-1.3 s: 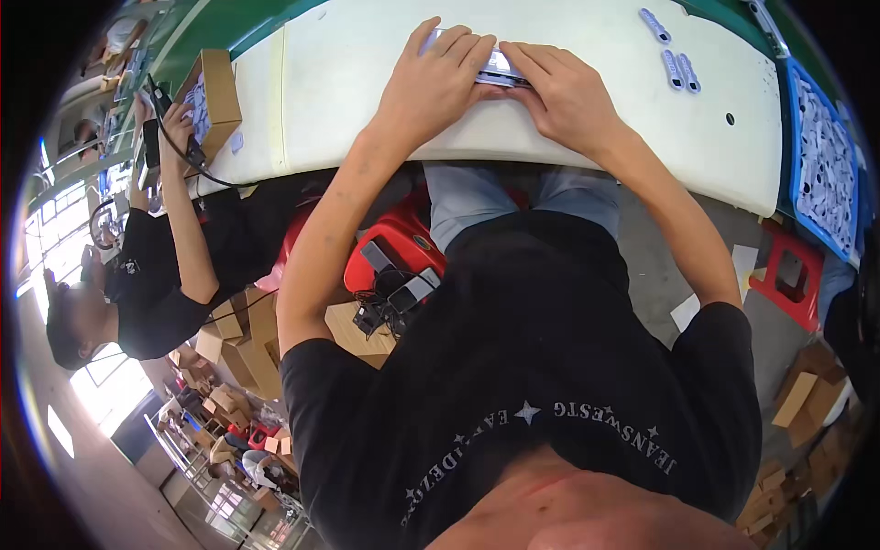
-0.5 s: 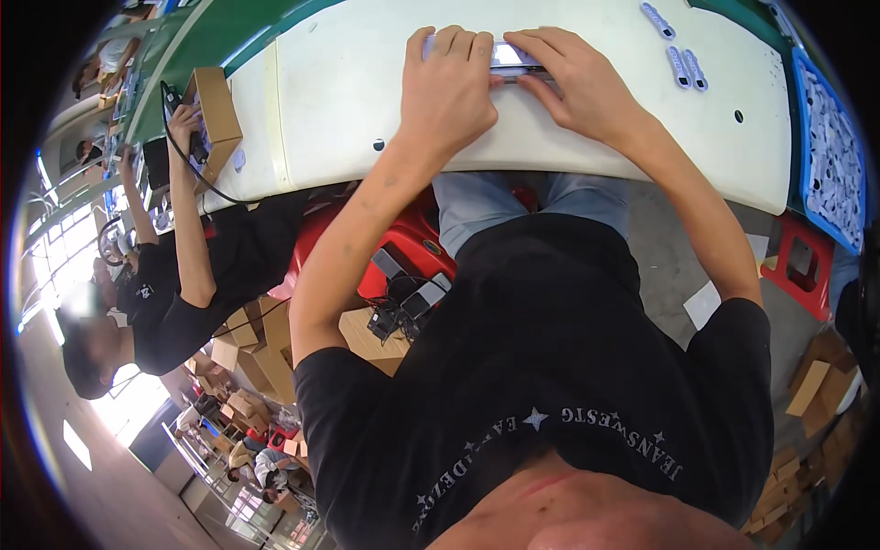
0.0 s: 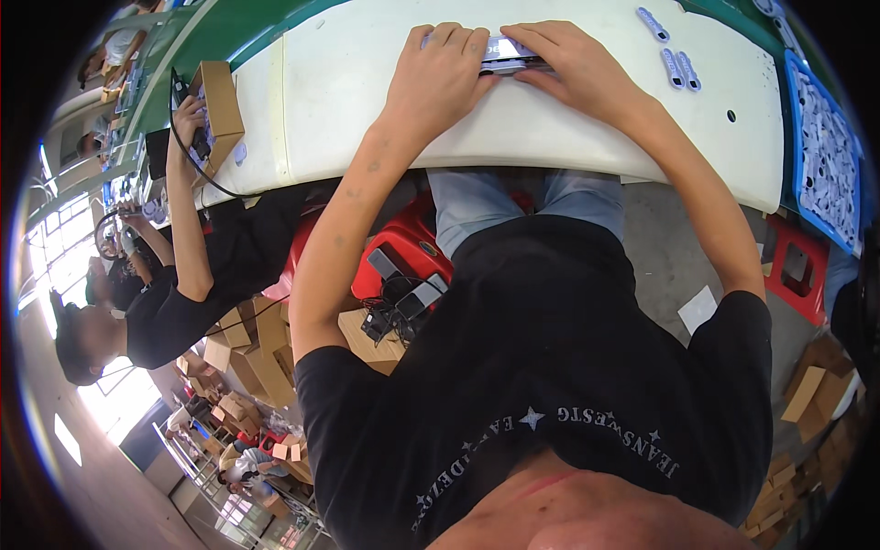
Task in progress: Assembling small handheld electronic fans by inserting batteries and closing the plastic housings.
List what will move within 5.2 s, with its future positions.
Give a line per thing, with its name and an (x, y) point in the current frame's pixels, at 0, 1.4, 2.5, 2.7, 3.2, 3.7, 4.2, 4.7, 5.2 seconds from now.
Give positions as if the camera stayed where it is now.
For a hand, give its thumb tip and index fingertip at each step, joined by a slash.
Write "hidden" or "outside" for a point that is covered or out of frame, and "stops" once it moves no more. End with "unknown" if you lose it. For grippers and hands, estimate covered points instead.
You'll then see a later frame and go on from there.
lavender handheld fan: (492, 52) (490, 47) outside outside outside outside stops
left hand: (496, 72)/(481, 36) (482, 56)/(483, 25) unknown
right hand: (527, 68)/(506, 31) (522, 59)/(505, 25) outside outside outside unknown

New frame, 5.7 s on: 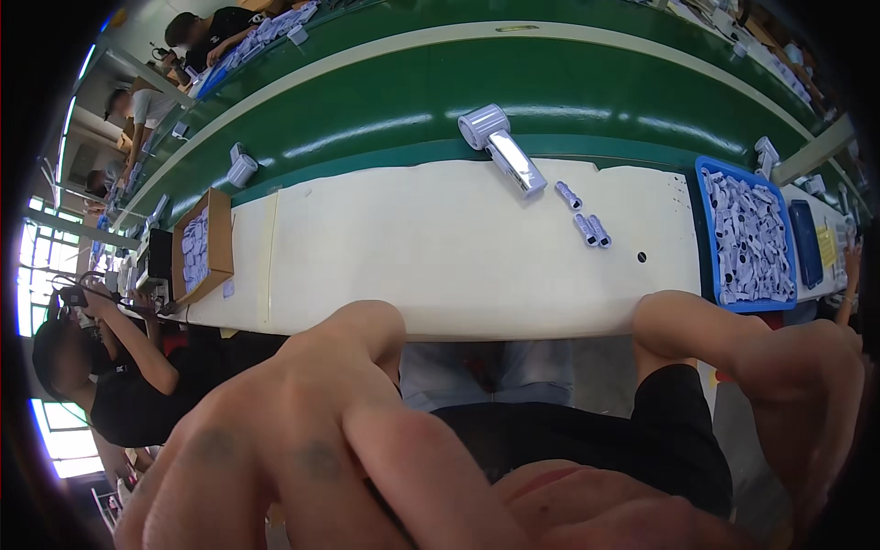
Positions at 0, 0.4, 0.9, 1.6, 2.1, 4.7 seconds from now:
left hand: (223, 523)/(186, 546) outside outside outside/(316, 530) (263, 548)/outside outside
right hand: (798, 516)/(783, 527) (788, 522)/(765, 533) unknown

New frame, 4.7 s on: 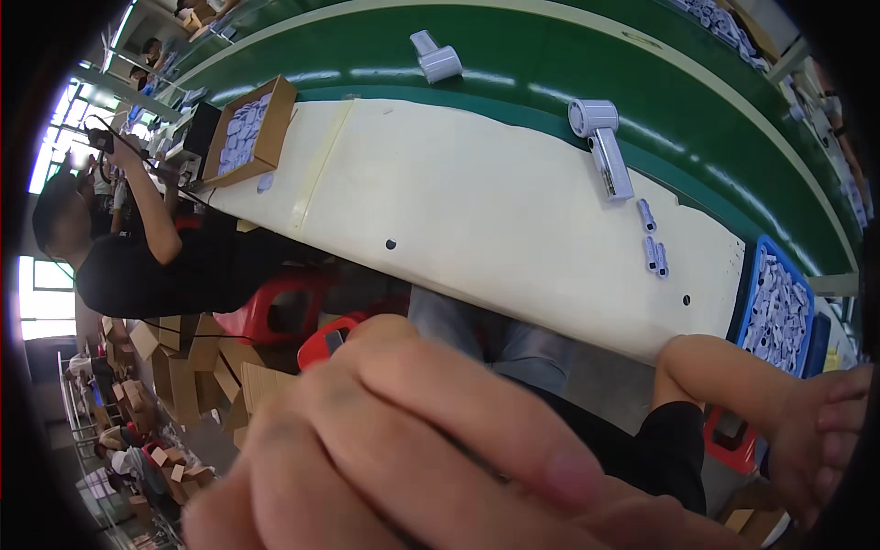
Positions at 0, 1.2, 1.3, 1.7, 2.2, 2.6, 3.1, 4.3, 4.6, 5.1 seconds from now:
lavender handheld fan: (601, 144) (601, 144) (601, 144) (601, 144) (601, 144) (601, 144) (593, 120) (592, 191) stops
lavender handheld fan: (436, 58) (452, 84) (445, 147) (509, 230) (491, 249) (439, 254) (430, 259) (442, 271) (436, 281) (425, 284)
small lavender handle cover: (646, 214) (646, 214) (646, 214) (646, 214) (641, 191) (602, 210) (599, 213) (503, 235) (502, 233) (493, 237)
left hand: outside (229, 524)/(233, 531) (236, 442)/(237, 448) (504, 234)/(489, 198) (485, 242)/(491, 232) (453, 237)/(450, 226) (447, 244)/(444, 230) (450, 252)/(448, 230) (455, 257)/(442, 230) (446, 256)/(437, 233)

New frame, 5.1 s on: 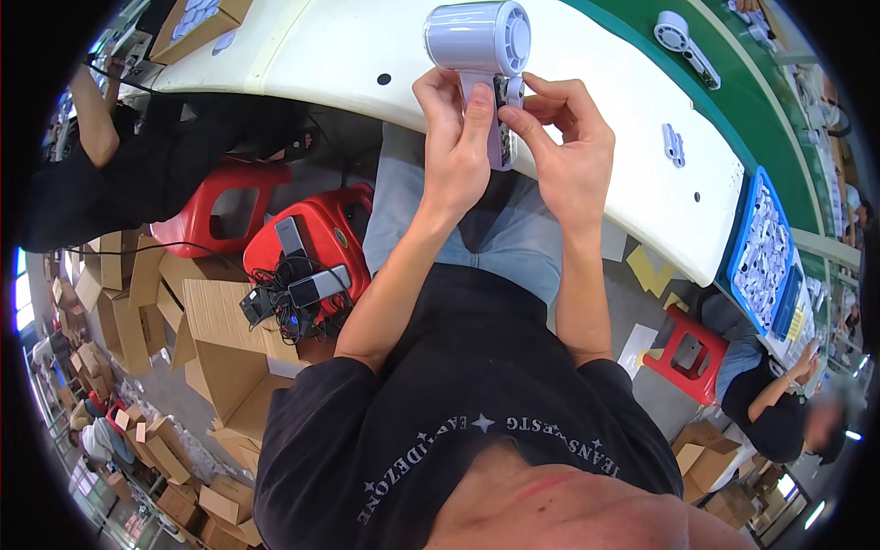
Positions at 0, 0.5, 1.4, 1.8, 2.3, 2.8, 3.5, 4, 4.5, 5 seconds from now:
lavender handheld fan: (487, 82) (479, 88) (443, 101) (436, 90) (415, 89) (413, 76) (490, 75) (517, 81) (514, 83) (526, 60)
small lavender handle cover: (514, 96) (504, 113) (465, 128) (441, 131) (443, 116) (450, 108) (505, 104) (517, 105) (511, 108) (524, 81)
left hand: (480, 87)/(461, 69) (502, 88)/(483, 75) (461, 115)/(468, 62) (414, 118)/(467, 74) (399, 83)/(438, 60) (432, 66)/(436, 60) (461, 145)/(442, 102) (506, 100)/(511, 59) (504, 103)/(517, 58) (519, 82)/(516, 46)
right hand: (505, 113)/(520, 87) (497, 121)/(508, 100) (467, 139)/(475, 124) (449, 153)/(459, 137) (460, 132)/(479, 103) (453, 123)/(462, 93) (521, 118)/(530, 68) (530, 109)/(533, 64) (524, 113)/(530, 67) (542, 90)/(544, 48)

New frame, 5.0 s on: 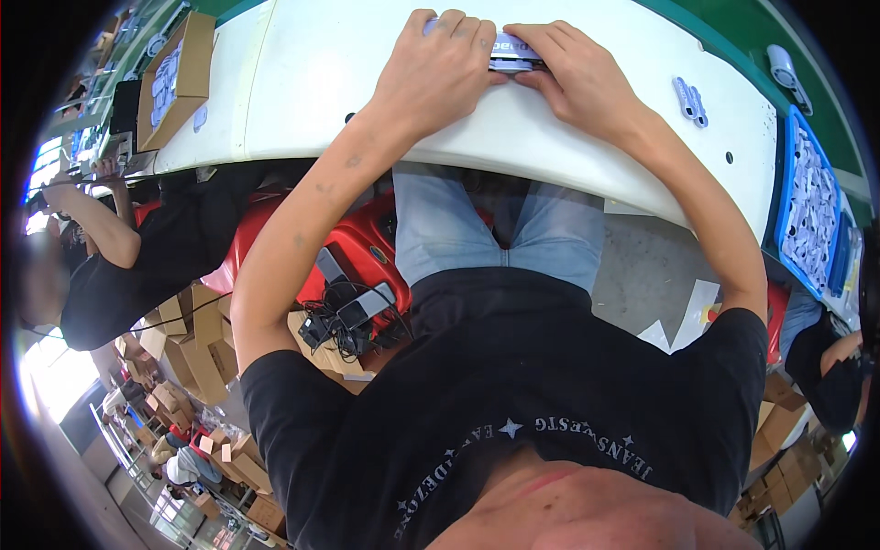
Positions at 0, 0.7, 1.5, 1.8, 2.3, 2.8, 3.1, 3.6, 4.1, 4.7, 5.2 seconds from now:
lavender handheld fan: (495, 48) (497, 30) (488, 31) (491, 26) (494, 20) (492, 16) outside (715, 3) (728, 13) (786, 69) (786, 69)
lavender handheld fan: hidden (182, 0) (182, 0) (182, 0) (182, 0) (182, 0) (182, 0) (182, 0) (182, 0) outside outside
small lavender handle cover: (509, 65) (498, 46) (497, 46) (499, 39) (503, 25) (510, 24) hidden hidden hidden hidden hidden
left hand: (497, 74)/(479, 36) (490, 44)/(487, 8) (481, 51)/(489, 11) (484, 47)/(488, 7) (483, 33)/(490, 11) (488, 33)/(492, 12) (591, 37)/(624, 1) unknown
right hand: (525, 76)/(509, 29) (517, 54)/(506, 10) (521, 51)/(501, 11) (520, 49)/(503, 6) (527, 38)/(510, 8) (525, 42)/(515, 6) outside (705, 23)/(726, 20) (715, 23)/(746, 31) (690, 83)/(704, 66) (697, 128)/(696, 100)

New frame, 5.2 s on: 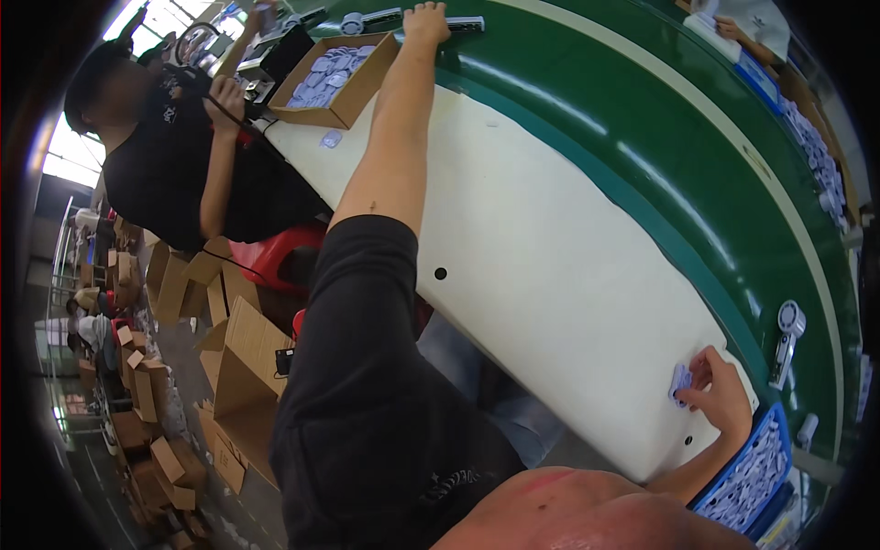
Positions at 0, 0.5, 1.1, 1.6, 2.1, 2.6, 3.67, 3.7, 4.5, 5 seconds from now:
lavender handheld fan: (443, 26) (484, 41) (593, 327) (605, 280) (519, 386) (519, 380) (524, 365) (524, 364) (524, 377) (526, 382)
small lavender handle cover: (685, 385) (682, 365) (728, 336) (641, 385) (550, 403) (544, 401) (549, 391) (550, 390) (558, 390) (559, 385)
left hand: (421, 21)/(418, 1) (481, 57)/(473, 41) (580, 312)/(626, 286) (577, 267)/(574, 203) (522, 359)/(531, 283) (530, 349)/(537, 293) (543, 337)/(544, 276) (542, 336)/(544, 277) (548, 346)/(546, 267) (546, 351)/(540, 256)
right hand: (677, 394)/(691, 371) (682, 373)/(693, 357) (712, 331)/(720, 311) (641, 372)/(655, 356) (543, 389)/(562, 372) (539, 387)/(563, 368) (551, 378)/(567, 362) (551, 378)/(567, 361) (558, 377)/(574, 360) (556, 372)/(574, 356)

